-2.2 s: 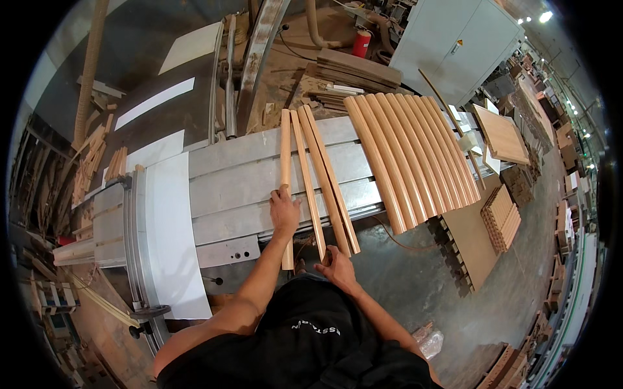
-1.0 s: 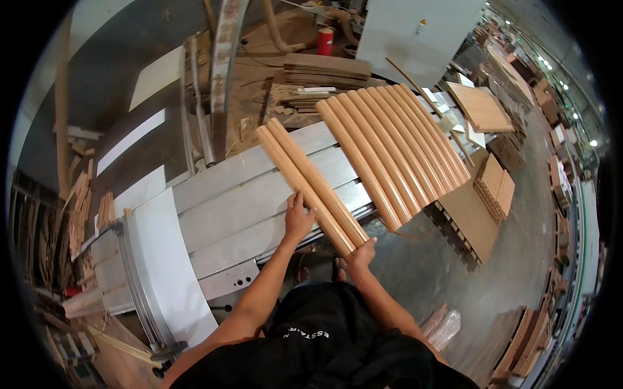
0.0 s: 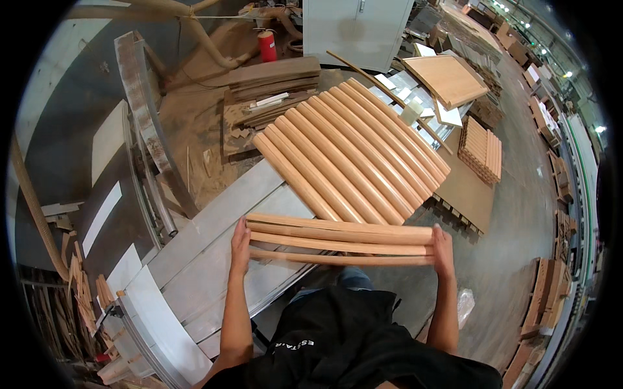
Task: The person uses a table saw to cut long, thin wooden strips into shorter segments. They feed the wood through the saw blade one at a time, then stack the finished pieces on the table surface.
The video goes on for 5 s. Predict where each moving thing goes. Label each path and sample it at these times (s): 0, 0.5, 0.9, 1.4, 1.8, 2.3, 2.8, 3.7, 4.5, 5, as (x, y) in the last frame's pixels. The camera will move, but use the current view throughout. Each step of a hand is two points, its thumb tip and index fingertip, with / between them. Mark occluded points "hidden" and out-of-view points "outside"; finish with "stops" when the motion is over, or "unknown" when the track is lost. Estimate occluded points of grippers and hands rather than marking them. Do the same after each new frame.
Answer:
bunch of short wooden strips: (341, 241) (339, 128) (341, 111) (336, 118) (323, 115) (309, 162) (309, 162) hidden hidden hidden
left hand: (245, 230)/(244, 218) (263, 207)/(255, 200) (268, 181)/(259, 176) (249, 176)/(245, 175) (263, 248)/(259, 242) (305, 294)/(297, 287) (362, 332)/(355, 331) (440, 300)/(437, 292) (460, 324)/(457, 320) (443, 345)/(445, 340)
right hand: (436, 224)/(428, 236) (383, 94)/(387, 103) (382, 84)/(384, 91) (334, 138)/(349, 129) (323, 121)/(334, 115) (319, 152)/(319, 141) (307, 309)/(301, 308) (356, 341)/(353, 337) (381, 370)/(377, 366) (416, 371)/(411, 370)

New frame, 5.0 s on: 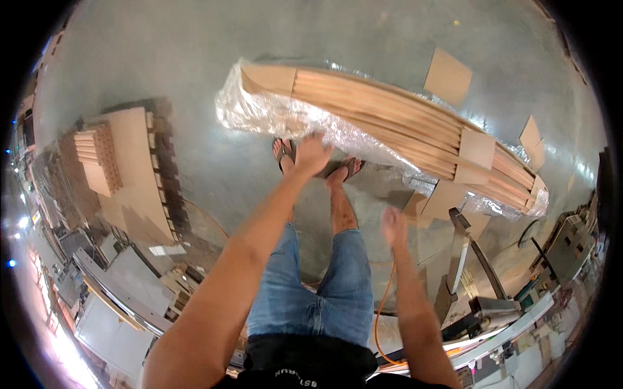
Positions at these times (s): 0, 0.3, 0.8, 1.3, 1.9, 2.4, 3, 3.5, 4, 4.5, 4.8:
long wooden strip: hidden (385, 120) (376, 128) (380, 125) (384, 91) (360, 133) (366, 217) (388, 206) outside outside outside
clear plastic wrap: (297, 119) (291, 121) (268, 137) (266, 136) (303, 119) stops
left hand: (326, 147)/(317, 136) (302, 128)/(303, 107) (278, 143)/(279, 139) (286, 144)/(274, 138) (243, 101)/(235, 104) (253, 119)/(259, 119) (125, 219)/(132, 227) (123, 161)/(121, 158) (368, 372)/(376, 362) (337, 369)/(343, 358) (349, 379)/(362, 372)
right hand: (382, 211)/(384, 208) (366, 118)/(366, 113) (356, 126)/(362, 118) (373, 127)/(379, 119) (389, 97)/(395, 88) (344, 141)/(348, 134) (364, 223)/(368, 220) (342, 248)/(355, 242) outside outside outside

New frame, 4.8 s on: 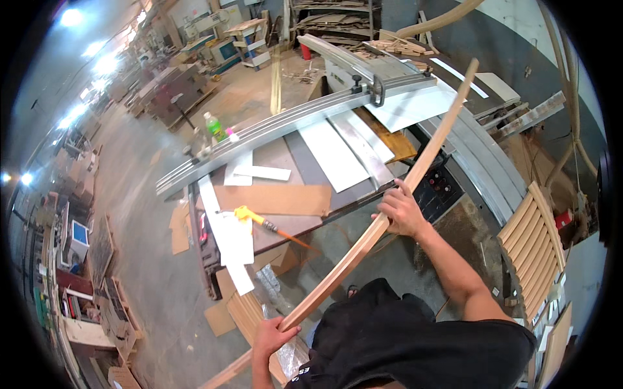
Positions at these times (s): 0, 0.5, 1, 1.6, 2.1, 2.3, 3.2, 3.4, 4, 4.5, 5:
long wooden strip: (360, 249) (353, 203) (346, 171) (356, 147) (370, 126) (367, 125) (370, 111) stops
metal flip stop: (377, 90) (377, 90) (377, 90) (377, 90) (377, 90) (366, 91) (343, 84) stops
left hand: (298, 326)/(285, 325) (327, 226)/(320, 220) (263, 214)/(262, 213) (339, 160)/(330, 161) (383, 121)/(366, 110) (384, 100)/(363, 92) (385, 112)/(377, 91) (386, 114)/(379, 93) (381, 111)/(379, 99) (384, 108)/(378, 92) (384, 108)/(378, 92)
right hand: (373, 215)/(382, 208) (367, 196)/(368, 194) (431, 140)/(433, 135) (410, 132)/(412, 127) (413, 117)/(415, 114) (408, 114)/(409, 109) (395, 108)/(397, 102) (396, 110)/(398, 104) (414, 92)/(417, 94) (421, 94)/(425, 97) (420, 94)/(423, 98)

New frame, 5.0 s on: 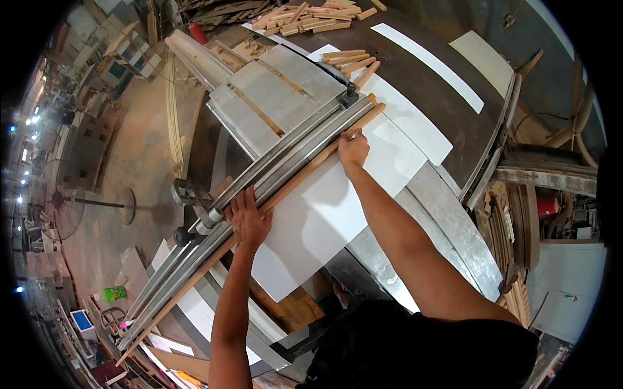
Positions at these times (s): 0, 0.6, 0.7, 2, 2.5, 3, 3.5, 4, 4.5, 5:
long wooden strip: (245, 231) (248, 227) (248, 227) (247, 221) (248, 218) (253, 217) (252, 219) (276, 258) (243, 300) (223, 343)
left hand: (269, 212)/(249, 188) (270, 208)/(248, 188) (270, 207)/(248, 187) (267, 206)/(245, 185) (269, 200)/(248, 181) (271, 197)/(251, 180) (271, 200)/(250, 183) (307, 255)/(295, 238) (251, 324)/(235, 330) (205, 325)/(213, 326)
right hand: (343, 134)/(352, 135) (339, 135)/(349, 135) (338, 134)/(348, 135) (335, 133)/(342, 135) (334, 130)/(343, 131) (340, 127)/(347, 131) (339, 131)/(347, 134) (374, 178)/(391, 172) (437, 190)/(445, 184) (464, 195)/(465, 197)

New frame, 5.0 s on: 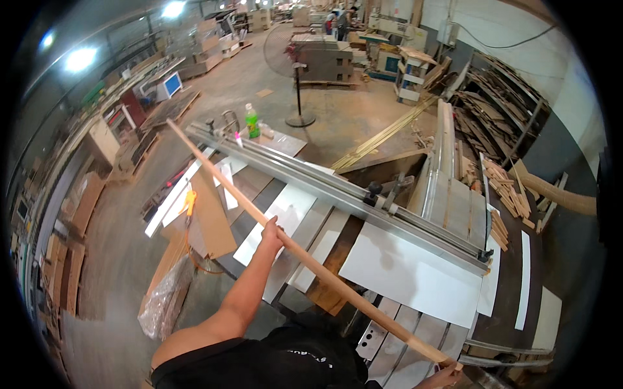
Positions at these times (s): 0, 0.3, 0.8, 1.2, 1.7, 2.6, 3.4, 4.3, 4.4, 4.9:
long wooden strip: (277, 233) (280, 222) (225, 151) outside (478, 193) (466, 319) (487, 295) (495, 286) (494, 276) (489, 278)
metal flip stop: (394, 192) (394, 192) (394, 192) (394, 192) (394, 192) (394, 192) (394, 184) (383, 215) stops
left hand: (274, 215)/(275, 223) (266, 193)/(265, 206) (134, 100)/(137, 126) unknown
right hand: (462, 360)/(459, 364) (503, 349)/(502, 351) (531, 280)/(538, 285) (525, 126)/(565, 69) unknown

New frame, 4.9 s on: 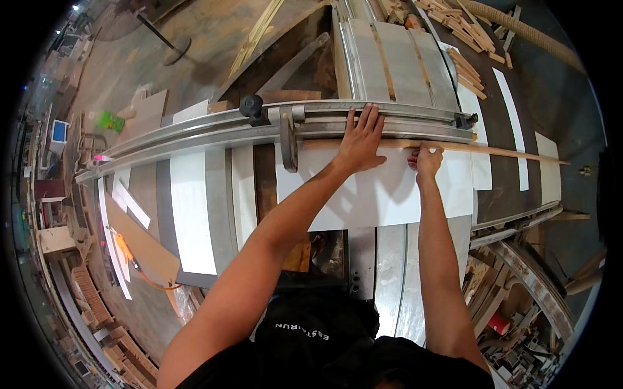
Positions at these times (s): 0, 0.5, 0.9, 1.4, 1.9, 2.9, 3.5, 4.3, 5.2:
sliding saw table with metal fence: (380, 185) (380, 185) (381, 185) (386, 184) (402, 181) (437, 169) (433, 162) (429, 164) (423, 164)
left hand: (383, 158)/(380, 117) (384, 151)/(379, 116) (389, 150)/(381, 119) (394, 149)/(391, 119) (395, 148)/(392, 117) (415, 146)/(412, 115) stops
right hand: (421, 140)/(431, 145) (415, 140)/(428, 145) (428, 140)/(438, 145) (423, 141)/(429, 146) (436, 139)/(445, 147) (484, 142)/(487, 138) (494, 142)/(501, 133) (489, 152)/(492, 144) (488, 152)/(492, 144)

